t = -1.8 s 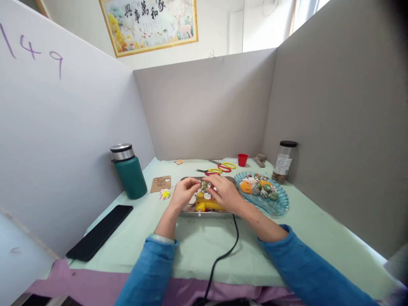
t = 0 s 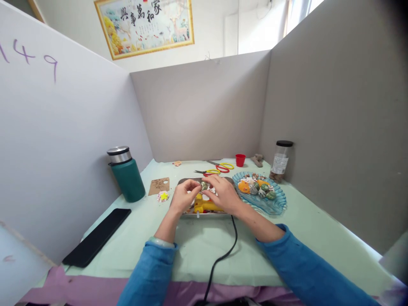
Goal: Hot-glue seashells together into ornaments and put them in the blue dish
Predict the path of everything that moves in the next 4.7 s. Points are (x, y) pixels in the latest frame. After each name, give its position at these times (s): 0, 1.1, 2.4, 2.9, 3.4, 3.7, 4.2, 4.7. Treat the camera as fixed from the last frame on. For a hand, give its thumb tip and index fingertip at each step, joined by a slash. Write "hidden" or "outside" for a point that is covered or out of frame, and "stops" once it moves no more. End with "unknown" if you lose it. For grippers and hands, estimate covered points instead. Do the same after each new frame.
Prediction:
green and white seashell ornament: (205, 185) (202, 182) (207, 179) (216, 180) (209, 180) (210, 184) (212, 179) (210, 184)
left hand: (200, 187)/(199, 188) (201, 185)/(198, 181) (202, 175)/(202, 174) (183, 181)/(180, 187) unknown
right hand: (204, 191)/(202, 181) (207, 185)/(205, 178) (210, 184)/(206, 175) (217, 181)/(215, 175) (214, 184)/(210, 176) (214, 188)/(209, 179) (212, 183)/(210, 176) (210, 187)/(206, 181)

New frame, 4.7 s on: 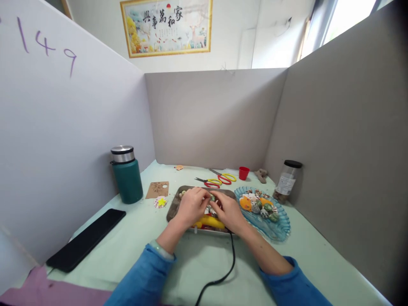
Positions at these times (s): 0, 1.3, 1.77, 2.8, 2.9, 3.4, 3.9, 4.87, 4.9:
yellow hot glue gun: (208, 222) (208, 222) (208, 222) (226, 191) (221, 192) (219, 196) stops
green and white seashell ornament: (212, 198) (212, 198) (211, 198) (198, 187) stops
left hand: (207, 198)/(209, 200) (211, 200)/(208, 199) (211, 200)/(208, 196) (197, 188)/(194, 185) stops
right hand: (212, 202)/(208, 194) (213, 202)/(210, 195) (212, 202)/(208, 195) (220, 199)/(217, 197) (216, 202)/(212, 202) (212, 206)/(209, 206) stops

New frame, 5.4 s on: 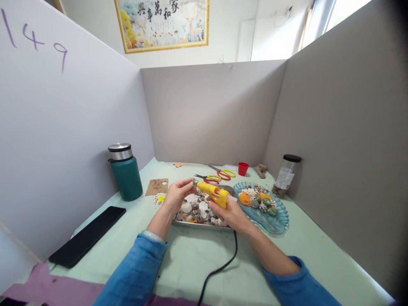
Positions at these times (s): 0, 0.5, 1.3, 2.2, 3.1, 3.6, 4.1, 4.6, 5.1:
yellow hot glue gun: (215, 194) (215, 194) (215, 193) (214, 195) (214, 195) (215, 194) (213, 195) (211, 198) (208, 199)

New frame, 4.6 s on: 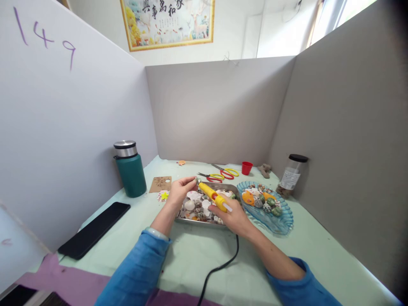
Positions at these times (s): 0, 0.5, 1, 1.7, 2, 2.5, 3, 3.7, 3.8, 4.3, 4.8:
yellow hot glue gun: (215, 196) (211, 197) (213, 196) (213, 196) (212, 197) (213, 197) (213, 197) (230, 183) stops
green and white seashell ornament: (198, 180) (198, 180) (198, 180) (199, 180) (198, 180) (198, 180) (199, 181) (210, 187) (214, 191) stops
left hand: (197, 181)/(197, 178) (197, 182)/(197, 178) (198, 182)/(197, 178) (198, 182)/(198, 178) (198, 181)/(198, 178) (197, 181)/(198, 179) (197, 181)/(198, 179) (207, 188)/(208, 185) (211, 191)/(211, 188) (211, 193)/(208, 190) (209, 192)/(209, 193)
right hand: (210, 205)/(214, 206) (210, 207)/(211, 205) (210, 206)/(211, 203) (211, 206)/(212, 202) (210, 207)/(212, 205) (210, 207)/(213, 206) (210, 207)/(214, 208) (219, 190)/(219, 187) (218, 190)/(219, 187) (216, 192)/(219, 188) (217, 193)/(218, 188)

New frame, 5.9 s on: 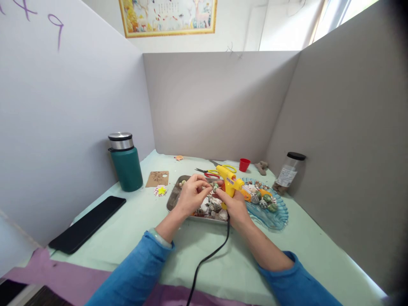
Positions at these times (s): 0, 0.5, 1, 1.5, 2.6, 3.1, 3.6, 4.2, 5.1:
yellow hot glue gun: (230, 181) (231, 182) (230, 183) (230, 182) (228, 182) (227, 182) (229, 181) (211, 198) (210, 203)
green and white seashell ornament: (215, 187) (217, 187) (217, 187) (218, 189) (218, 189) (216, 190) (211, 184) (200, 175) (214, 189)
left hand: (211, 187)/(211, 190) (211, 187)/(215, 187) (213, 190)/(217, 184) (212, 191)/(217, 186) (214, 192)/(217, 188) (213, 193)/(216, 189) (212, 187)/(209, 183) (203, 178)/(202, 173) (211, 188)/(213, 185)
right hand: (218, 189)/(219, 183) (219, 188)/(220, 182) (220, 187)/(220, 182) (220, 188)/(219, 183) (220, 186)/(218, 184) (219, 188)/(218, 186) (219, 186)/(218, 184) (214, 201)/(218, 199) (217, 194)/(213, 185)

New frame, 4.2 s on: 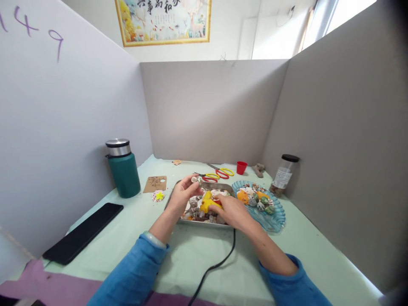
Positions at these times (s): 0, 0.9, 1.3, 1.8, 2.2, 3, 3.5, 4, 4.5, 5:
green and white seashell ornament: (197, 179) (211, 193) stops
left hand: (200, 182)/(199, 177) (208, 192)/(210, 188) (208, 193)/(208, 190) (208, 195)/(207, 191) (209, 192)/(210, 188) (209, 193)/(210, 188) (210, 193)/(208, 190) (211, 196)/(209, 188) stops
right hand: (212, 205)/(216, 203) (214, 198)/(211, 189) (214, 198)/(210, 190) (213, 199)/(209, 191) (216, 196)/(213, 187) (214, 199)/(210, 188) (214, 200)/(210, 190) (214, 198)/(211, 188) (214, 198)/(212, 187) (217, 196)/(217, 191)

